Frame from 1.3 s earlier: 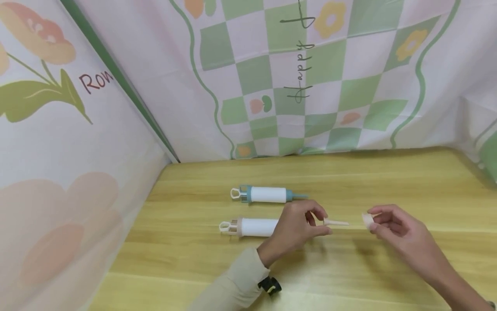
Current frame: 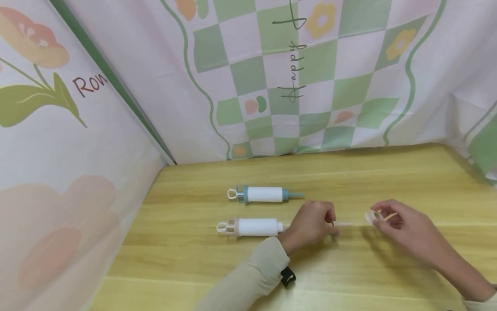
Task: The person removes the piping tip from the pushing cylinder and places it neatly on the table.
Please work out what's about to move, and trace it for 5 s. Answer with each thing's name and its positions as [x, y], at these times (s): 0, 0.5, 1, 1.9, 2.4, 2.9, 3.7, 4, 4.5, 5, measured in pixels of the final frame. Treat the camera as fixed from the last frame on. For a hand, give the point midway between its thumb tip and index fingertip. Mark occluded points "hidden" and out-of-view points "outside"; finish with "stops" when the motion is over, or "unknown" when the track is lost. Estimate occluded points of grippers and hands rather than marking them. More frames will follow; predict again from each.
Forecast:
beige piping tip: [342, 224] [345, 227] [348, 230] [348, 233] stops
beige collar ring: [373, 218] [375, 222] [378, 228] [375, 229] [372, 232] stops
left hand: [346, 229] [348, 232] [351, 234] [352, 236] [354, 234] [344, 226] [298, 215] [282, 205] [259, 198] [245, 189]
right hand: [382, 214] [384, 222] [384, 228] [380, 228] [381, 219] [382, 217] [361, 206] [355, 203] [359, 199] [346, 196]

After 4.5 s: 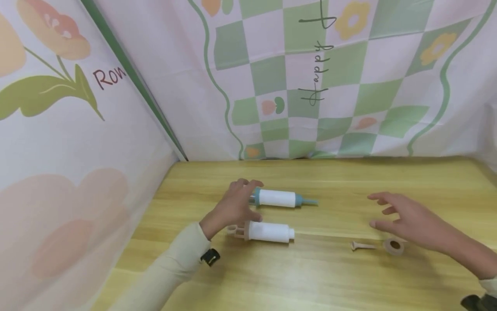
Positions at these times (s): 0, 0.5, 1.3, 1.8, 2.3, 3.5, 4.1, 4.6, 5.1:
white and blue pushing cylinder: [272, 198] [272, 198] [272, 198] [272, 198] [272, 198] [273, 197] [276, 189] [285, 182] [296, 182]
blue piping tip with collar: [302, 200] [302, 200] [302, 200] [302, 200] [302, 200] [299, 199] [304, 189] [316, 184] [330, 183]
left hand: [273, 202] [258, 192] [252, 193] [258, 194] [262, 196] [270, 196] [271, 189] [278, 181] [288, 180]
right hand: [379, 210] [365, 206] [336, 194] [325, 195] [317, 197] [310, 197] [314, 189] [327, 184] [341, 182]

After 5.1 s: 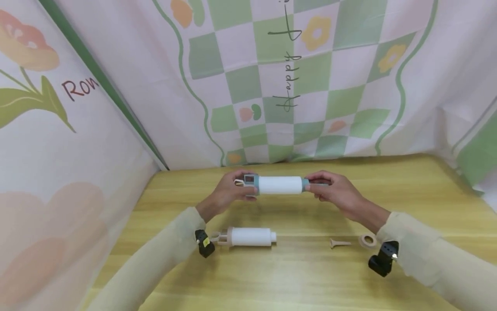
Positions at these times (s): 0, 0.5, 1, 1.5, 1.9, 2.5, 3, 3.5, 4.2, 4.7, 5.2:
right hand: [316, 182] [323, 180] [320, 180] [320, 181] [319, 181] [320, 182] [326, 177] [326, 181] [325, 186] [326, 184] [328, 183]

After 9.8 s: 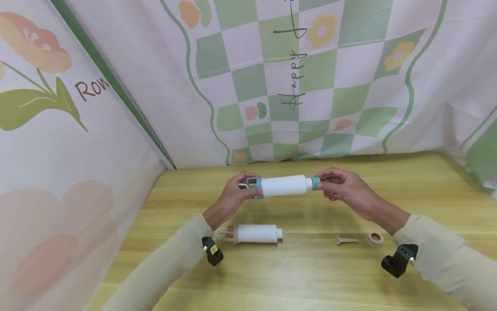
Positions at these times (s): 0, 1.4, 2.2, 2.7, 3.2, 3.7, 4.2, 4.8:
white and blue pushing cylinder: [278, 186] [255, 172] [254, 177] [255, 184] [255, 186] [256, 183] [256, 184] [257, 189]
blue piping tip with collar: [317, 183] [323, 185] [325, 188] [323, 190] stops
left hand: [271, 185] [250, 179] [249, 184] [250, 190] [251, 191] [253, 189] [252, 188] [248, 185]
right hand: [326, 182] [333, 183] [336, 186] stops

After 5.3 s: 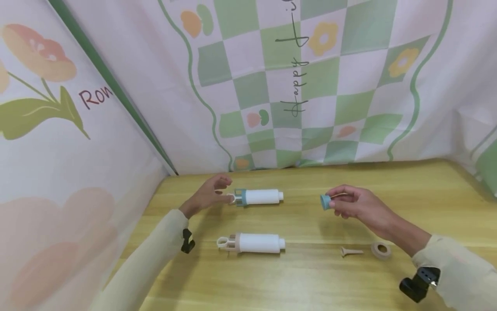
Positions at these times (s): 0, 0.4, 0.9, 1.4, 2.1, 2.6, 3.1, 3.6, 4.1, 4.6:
blue piping tip with collar: [325, 201] [327, 203] [327, 203] [327, 205] [327, 207] [324, 208] [322, 208] [320, 209] stops
left hand: [243, 190] [244, 192] [253, 193] [269, 201] [286, 204] [298, 204] [312, 205] [320, 209] [324, 212] [326, 212]
right hand: [339, 199] [341, 201] [341, 201] [340, 204] [341, 206] [338, 206] [336, 207] [333, 206] [330, 209] [331, 210]

